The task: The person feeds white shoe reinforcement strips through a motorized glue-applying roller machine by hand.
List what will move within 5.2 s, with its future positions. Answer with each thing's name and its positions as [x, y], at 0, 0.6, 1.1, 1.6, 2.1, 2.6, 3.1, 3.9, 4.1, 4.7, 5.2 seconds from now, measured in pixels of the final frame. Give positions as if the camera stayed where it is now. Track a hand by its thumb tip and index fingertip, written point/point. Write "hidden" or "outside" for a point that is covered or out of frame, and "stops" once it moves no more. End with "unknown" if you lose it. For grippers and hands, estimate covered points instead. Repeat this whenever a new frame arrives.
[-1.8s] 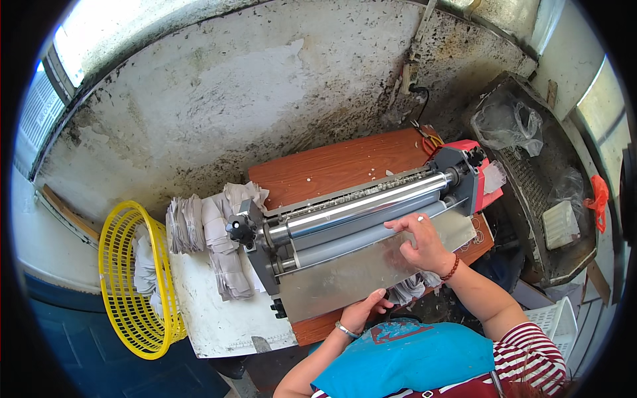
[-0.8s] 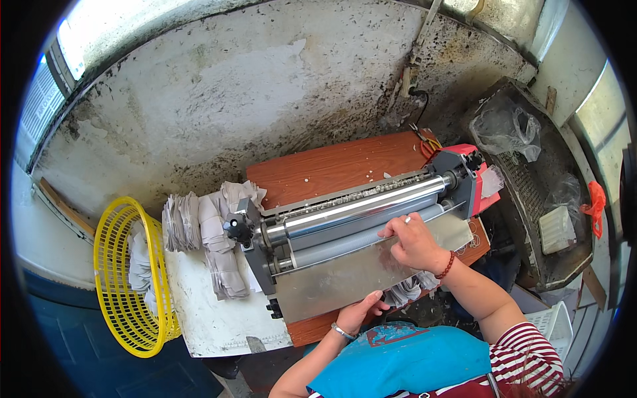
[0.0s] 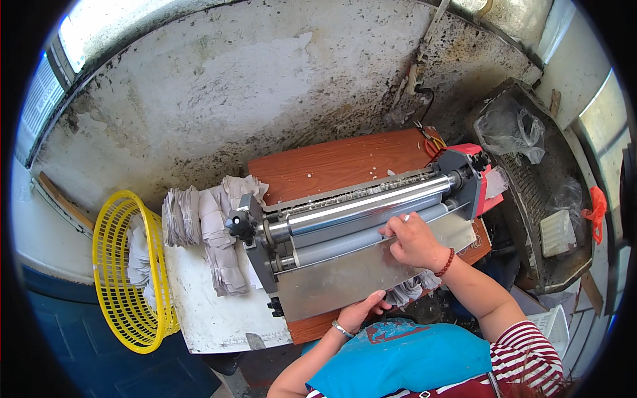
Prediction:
left hand: [381, 293]/[386, 295] [381, 292]/[386, 294] [381, 293]/[386, 292] [375, 290]/[381, 289] [368, 279]/[373, 272] [366, 276]/[368, 267] [360, 271]/[366, 266] [356, 262]/[360, 261] [353, 264]/[355, 263] [394, 229]/[400, 215] [422, 177]/[409, 174]
right hand: [402, 242]/[394, 234] [412, 206]/[407, 192] [359, 216]/[352, 199] [297, 231]/[301, 209] [342, 210]/[348, 205] [396, 193]/[398, 190] [418, 187]/[419, 174] [421, 172]/[417, 168] [439, 195]/[432, 199] [442, 273]/[441, 270] [448, 283]/[446, 290]

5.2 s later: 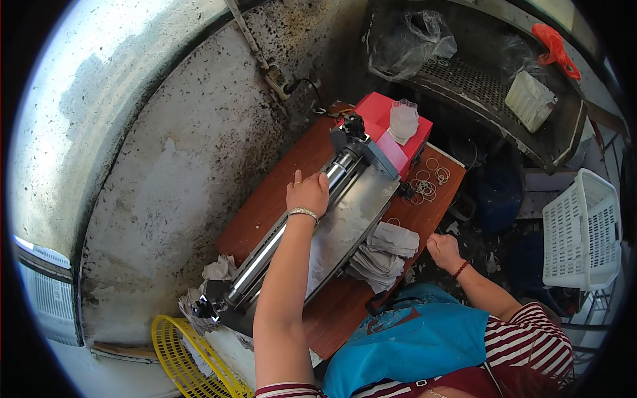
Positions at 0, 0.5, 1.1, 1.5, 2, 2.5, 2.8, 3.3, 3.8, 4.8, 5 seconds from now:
stack of white strips: [383, 255] [383, 255] [383, 255] [386, 241] [301, 280] [304, 282] [308, 277] stops
white reinforcement strip: hidden hidden hidden hidden hidden [274, 283] [277, 270] [304, 270] [298, 245] [289, 239] [275, 222]
left hand: [323, 175]/[318, 177] [333, 160]/[330, 169] [330, 162]/[326, 172] [324, 168]/[322, 173] [282, 213]/[281, 211] [291, 214]/[292, 212] [296, 220]/[289, 207] [321, 274]/[321, 261] [293, 223]/[289, 212] [295, 206]/[295, 220] [293, 208]/[295, 215]
right hand: [429, 239]/[434, 245] [404, 245]/[403, 230] [401, 248]/[397, 236] [407, 243]/[406, 236] [327, 280]/[315, 268] [327, 264]/[316, 250] [330, 257]/[324, 252] [346, 261]/[337, 254] [345, 236]/[337, 234] [335, 243]/[336, 242] [329, 241]/[330, 241]

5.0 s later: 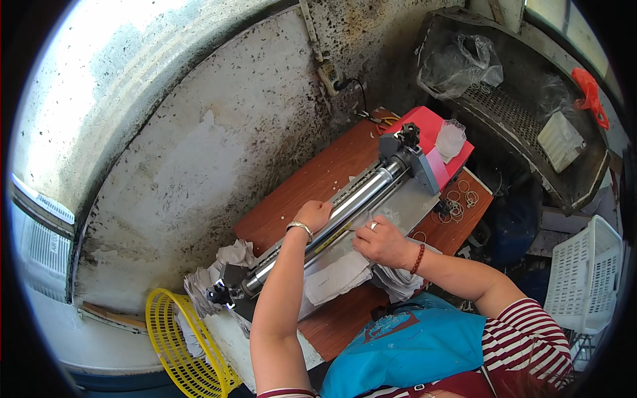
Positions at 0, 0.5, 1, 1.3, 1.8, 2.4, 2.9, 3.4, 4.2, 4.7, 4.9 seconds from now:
white reinforcement strip: [330, 217] [300, 183] [298, 209] [294, 201] [294, 201] [294, 201] [294, 201] [294, 201] hidden hidden hidden
white reinforcement strip: hidden hidden hidden hidden [356, 244] [312, 200] [288, 176] [300, 216] [292, 208] stops
white reinforcement strip: hidden hidden hidden hidden hidden hidden hidden hidden [342, 233] [313, 191] [282, 173]
left hand: [329, 205]/[327, 213] [297, 189]/[298, 186] [291, 218]/[293, 212] [294, 217]/[295, 211] [318, 212]/[318, 208] [327, 213]/[327, 213] [282, 192]/[282, 189] [296, 217]/[296, 210] [321, 219]/[323, 214] [301, 204]/[302, 200] [279, 194]/[276, 188]
right hand: [363, 245]/[364, 245] [382, 263]/[380, 259] [366, 273]/[362, 265] [353, 276]/[347, 265] [379, 239]/[376, 233] [363, 245]/[360, 242] [363, 264]/[358, 260] [352, 269]/[350, 263] [366, 259]/[363, 252] [367, 254]/[364, 249] [372, 254]/[368, 249]

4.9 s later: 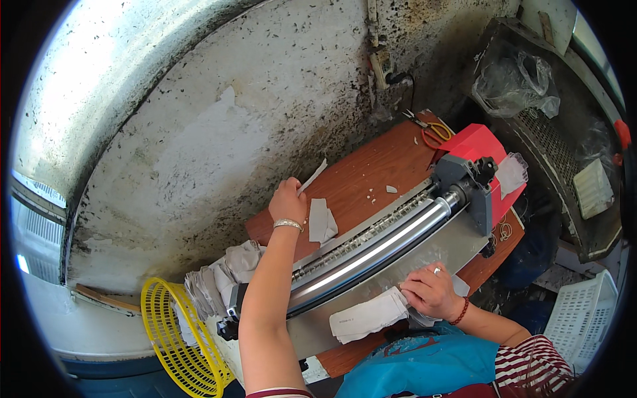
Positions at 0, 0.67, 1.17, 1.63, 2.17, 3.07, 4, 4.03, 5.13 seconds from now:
white reinforcement strip: [313, 177] [328, 206] stops
left hand: [303, 197]/[299, 189] [362, 240]/[358, 235] [363, 239]/[361, 233] [355, 226]/[354, 222] [365, 234]/[361, 229] [369, 240]/[364, 234] [358, 235]/[356, 237] [358, 238]/[357, 239] [357, 247]/[352, 240]

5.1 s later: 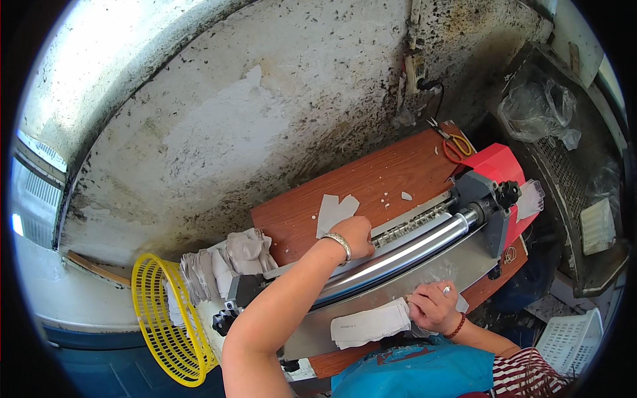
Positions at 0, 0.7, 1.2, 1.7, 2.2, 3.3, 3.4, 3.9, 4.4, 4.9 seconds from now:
left hand: [368, 251]/[364, 243] [370, 241]/[365, 242] [366, 238]/[363, 242] [361, 218]/[358, 224] [369, 249]/[366, 245] [372, 250]/[371, 246] [370, 248]/[369, 245] [379, 230]/[384, 230] [427, 307]/[433, 290] [377, 276]/[384, 271]
right hand: [415, 301]/[414, 298] [416, 301]/[414, 299] [416, 300]/[414, 298] [416, 299]/[413, 297] [416, 301]/[413, 297] [416, 300]/[414, 298] [415, 301]/[413, 298] [415, 300]/[414, 296] [435, 320]/[440, 317] [489, 351]/[489, 349]

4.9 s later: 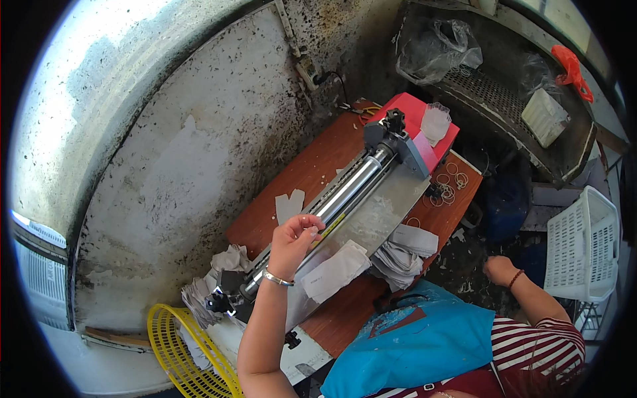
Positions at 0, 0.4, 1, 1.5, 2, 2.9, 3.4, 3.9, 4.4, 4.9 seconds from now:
white reinforcement strip: hidden hidden [340, 238] [293, 193] [269, 168] [279, 179] stops
white reinforcement strip: hidden hidden hidden hidden hidden [347, 240] [331, 240] [300, 205] [290, 207] [290, 208]
left hand: [317, 226]/[322, 220] [305, 228]/[310, 223] [307, 213]/[305, 210] [320, 204]/[319, 207] [269, 188]/[266, 186] [317, 208]/[319, 209] [317, 213]/[319, 210] [293, 208]/[293, 199] [281, 203]/[281, 200] [279, 206]/[280, 199]
right hand: [489, 272]/[489, 272] [344, 268]/[338, 257] [367, 234]/[366, 229] [360, 235]/[357, 228] [361, 273]/[354, 266] [372, 237]/[370, 233] [359, 237]/[360, 233] [367, 266]/[356, 242] [354, 273]/[349, 236] [371, 273]/[367, 233]

